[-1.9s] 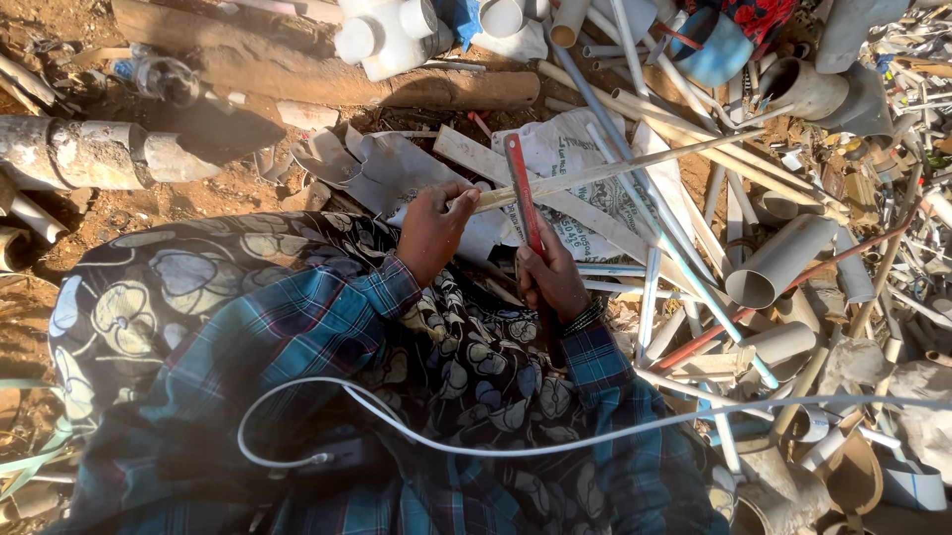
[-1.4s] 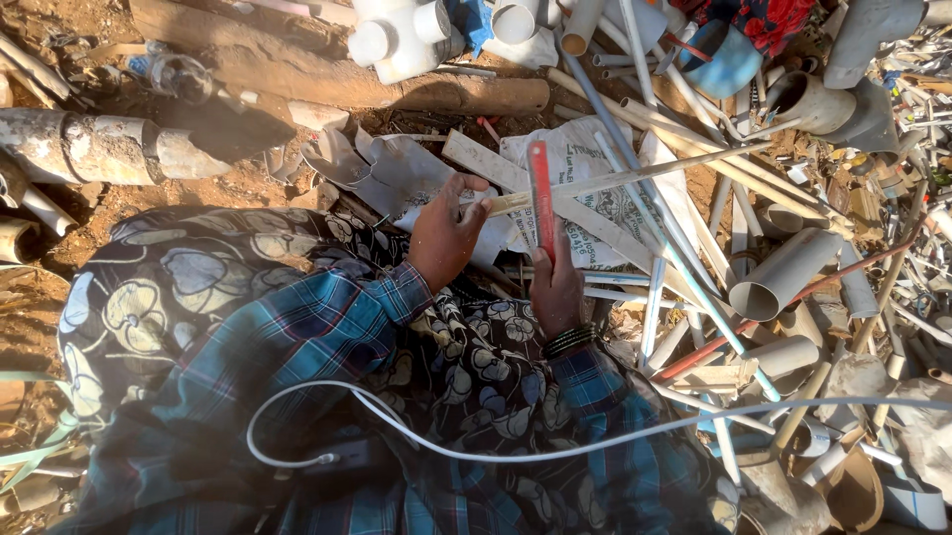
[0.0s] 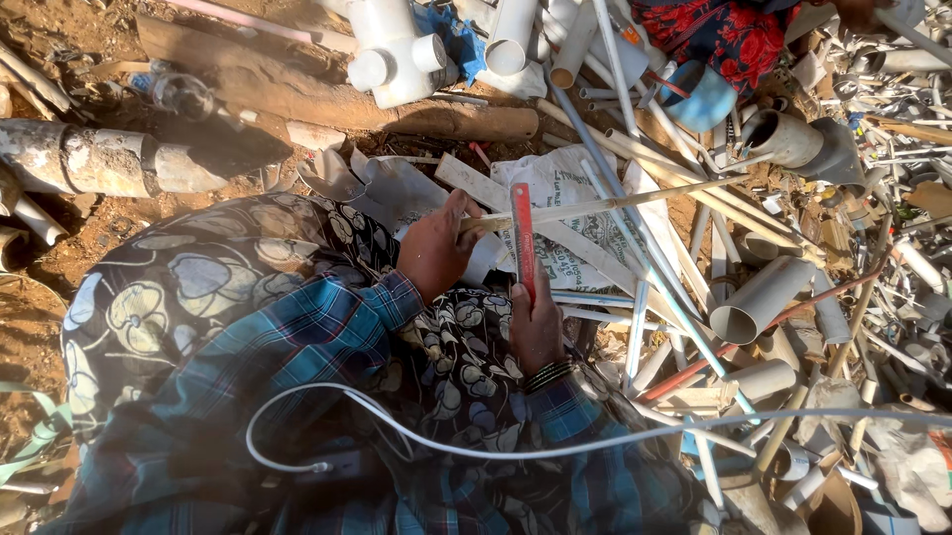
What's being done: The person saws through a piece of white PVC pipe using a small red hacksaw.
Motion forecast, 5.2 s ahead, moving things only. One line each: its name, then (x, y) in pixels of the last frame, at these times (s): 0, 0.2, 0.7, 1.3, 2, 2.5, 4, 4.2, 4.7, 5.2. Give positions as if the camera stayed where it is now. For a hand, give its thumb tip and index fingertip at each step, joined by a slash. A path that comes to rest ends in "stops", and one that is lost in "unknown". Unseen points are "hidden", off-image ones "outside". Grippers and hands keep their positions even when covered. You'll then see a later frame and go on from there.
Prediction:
small red hacksaw blade: (525, 244) (521, 239) (534, 237) (537, 237) (547, 234) (521, 243) (549, 235) (523, 239) (512, 242) (551, 234)
left hand: (486, 232)/(474, 214) (483, 231)/(469, 214) (462, 212)/(463, 228) (476, 220)/(466, 218) (476, 221)/(465, 218) (474, 212)/(464, 213) (474, 220)/(470, 231) (455, 208)/(464, 222) (458, 201)/(455, 213) (443, 201)/(445, 222)
right hand: (526, 285)/(542, 254) (519, 281)/(535, 250) (531, 272)/(538, 267) (529, 275)/(537, 275) (536, 267)/(540, 274) (521, 273)/(532, 269) (541, 264)/(549, 261) (520, 276)/(529, 271) (514, 277)/(525, 271) (540, 263)/(548, 263)

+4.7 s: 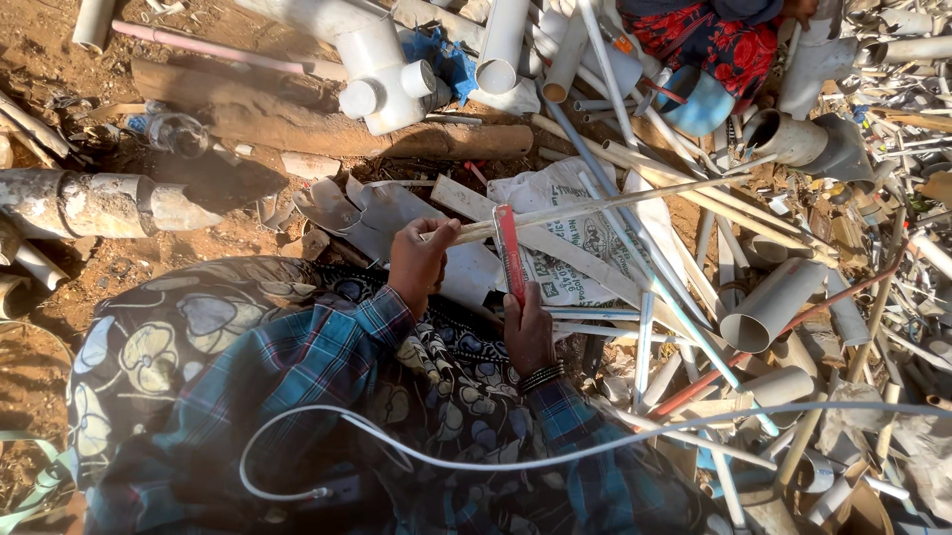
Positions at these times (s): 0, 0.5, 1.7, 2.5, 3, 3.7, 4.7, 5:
small red hacksaw blade: (512, 257) (550, 247) (546, 240) (515, 248) (550, 237) (539, 244) (525, 245) (562, 234)
left hand: (456, 221)/(453, 233) (441, 221)/(444, 242) (437, 212)/(441, 232) (440, 219)/(449, 234) (453, 216)/(454, 234) (479, 233)/(463, 236) stops
right hand: (516, 292)/(527, 285) (541, 277)/(549, 277) (539, 273)/(548, 268) (514, 279)/(520, 278) (541, 276)/(543, 280) (535, 285)/(535, 289) (525, 285)/(530, 288) (557, 268)/(558, 277)

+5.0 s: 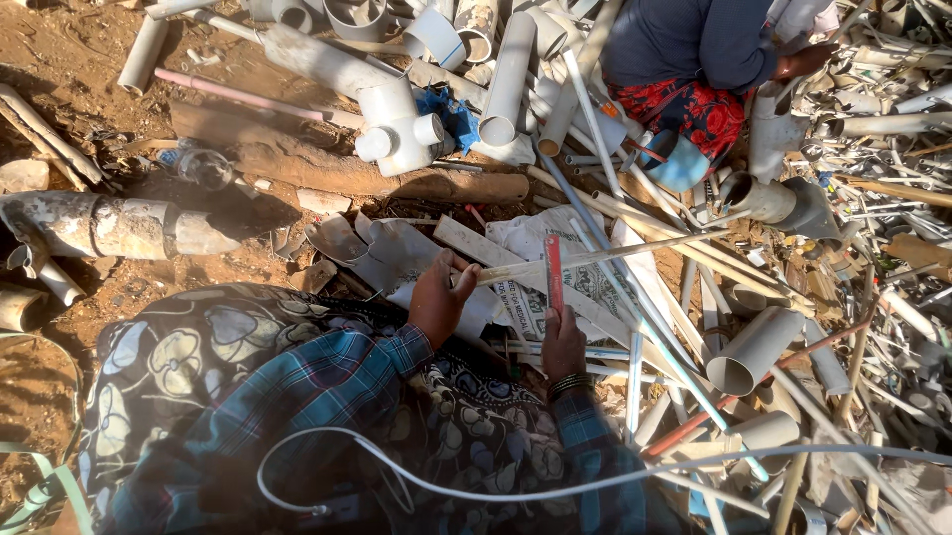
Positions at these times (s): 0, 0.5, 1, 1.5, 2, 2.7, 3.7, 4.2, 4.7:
small red hacksaw blade: (555, 278) (514, 280) (528, 284) (568, 284) (577, 286) (542, 286) (528, 292) (548, 289) (534, 290)
left hand: (476, 268)/(462, 275) (481, 272)/(467, 273) (486, 289)/(471, 275) (483, 290)/(470, 273) (484, 290)/(468, 273) (476, 298)/(465, 279) (456, 256)/(447, 268) (467, 283)/(456, 279) (468, 290)/(460, 272)
right hand: (550, 309)/(551, 318) (520, 317)/(525, 321) (530, 317)/(530, 323) (562, 312)/(556, 318) (567, 307)/(564, 319) (538, 312)/(540, 322) (524, 326)/(528, 324) (538, 315)/(534, 324) (531, 322)/(532, 329)

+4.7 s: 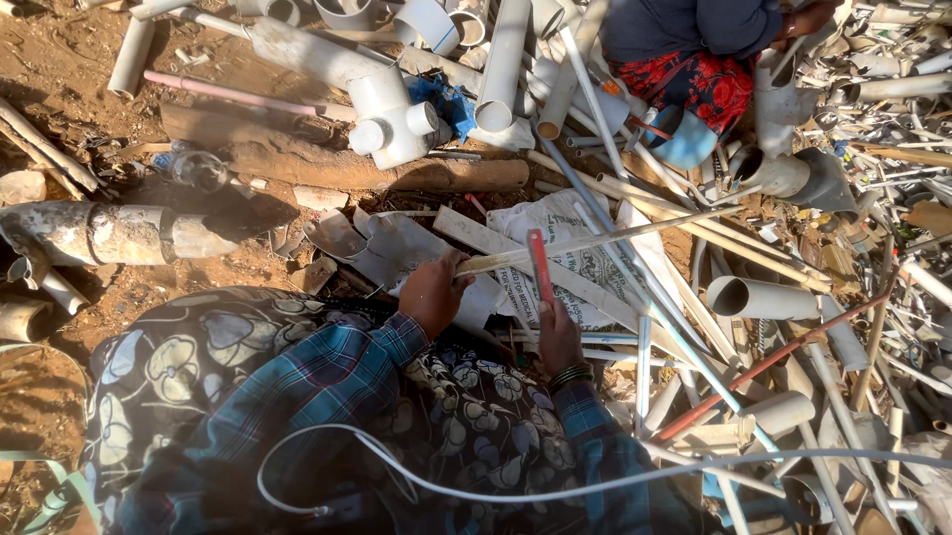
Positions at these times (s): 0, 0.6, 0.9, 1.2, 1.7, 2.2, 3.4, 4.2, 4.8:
small red hacksaw blade: (543, 272) (559, 268) (544, 271) (508, 270) (575, 248) (564, 237) (540, 282) (547, 264) (490, 275)
long thin off-white PVC pipe: (595, 241) (600, 242) (600, 237) (600, 240) (597, 237) (598, 232) (578, 257) (583, 247) (584, 243)
left hand: (474, 276)/(464, 259) (467, 281)/(462, 263) (464, 280)/(460, 263) (475, 283)/(460, 276) (474, 275)/(453, 297) (472, 278)/(453, 296) (428, 291)/(419, 311) (426, 257)/(416, 286) (448, 268)/(436, 272)
right hand: (541, 305)/(543, 312) (553, 294)/(550, 303) (542, 300)/(542, 308) (516, 300)/(520, 306) (570, 275)/(563, 291) (559, 259)/(559, 268) (536, 309)/(535, 315) (542, 292)/(536, 299) (501, 310)/(505, 308)

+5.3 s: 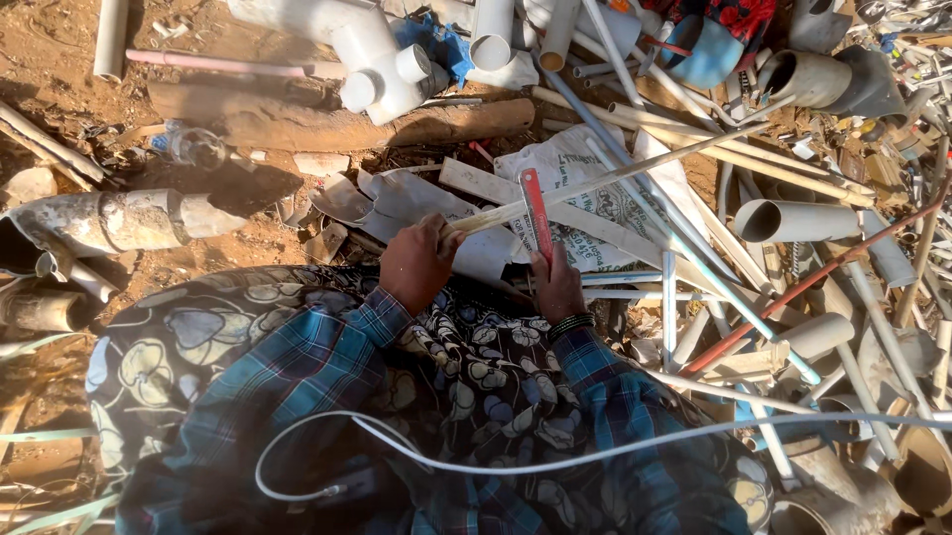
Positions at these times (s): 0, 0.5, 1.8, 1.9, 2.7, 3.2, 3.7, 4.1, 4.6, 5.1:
small red hacksaw blade: (538, 218) (543, 208) (529, 217) (528, 218) (517, 227) (510, 223) (546, 209) (538, 211) (499, 226) (551, 204)
left hand: (462, 232)/(443, 234) (468, 229)/(450, 233) (467, 228)/(454, 240) (467, 231)/(453, 243) (477, 250)/(456, 239) (466, 229)/(464, 270) (474, 234)/(470, 273) (473, 236)/(465, 274) (473, 238)/(462, 265) (481, 246)/(468, 279)
right hand: (537, 253)/(546, 253) (543, 248)/(550, 214) (533, 254)/(539, 230) (535, 255)/(537, 235) (521, 263)/(525, 270) (519, 255)/(527, 261) (547, 238)/(550, 247) (541, 244)/(548, 252) (512, 262)/(522, 263) (551, 234)/(554, 244)

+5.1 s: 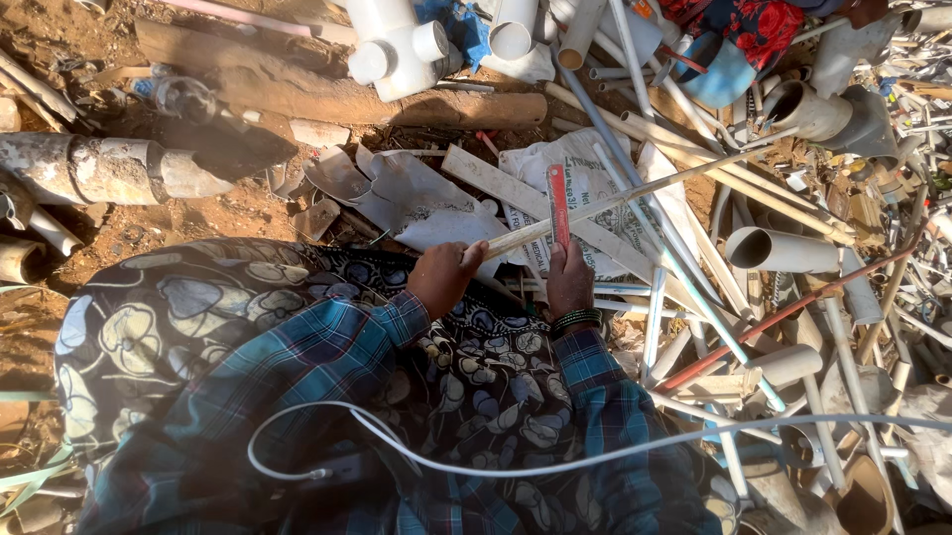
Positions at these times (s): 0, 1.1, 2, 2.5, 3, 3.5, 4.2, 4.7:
small red hacksaw blade: (559, 210) (569, 212) (536, 216) (537, 213) (525, 185) (490, 181) (597, 168) (595, 178)
long thin off-white PVC pipe: (625, 195) (619, 195) (623, 192) (613, 189) (605, 181) stops
left hand: (484, 245)/(465, 276) (467, 230)/(461, 268) (472, 229)/(457, 266) (463, 220)/(445, 251) (435, 207)/(423, 223) (440, 204)/(435, 211) (448, 219)/(428, 222) (454, 204)/(437, 215)
right hand: (555, 241)/(556, 250) (560, 239)/(559, 249) (533, 252)/(529, 264) (535, 245)/(542, 250) (531, 224)/(537, 223) (501, 224)/(508, 227) (585, 189)/(585, 201) (581, 205)/(573, 219)

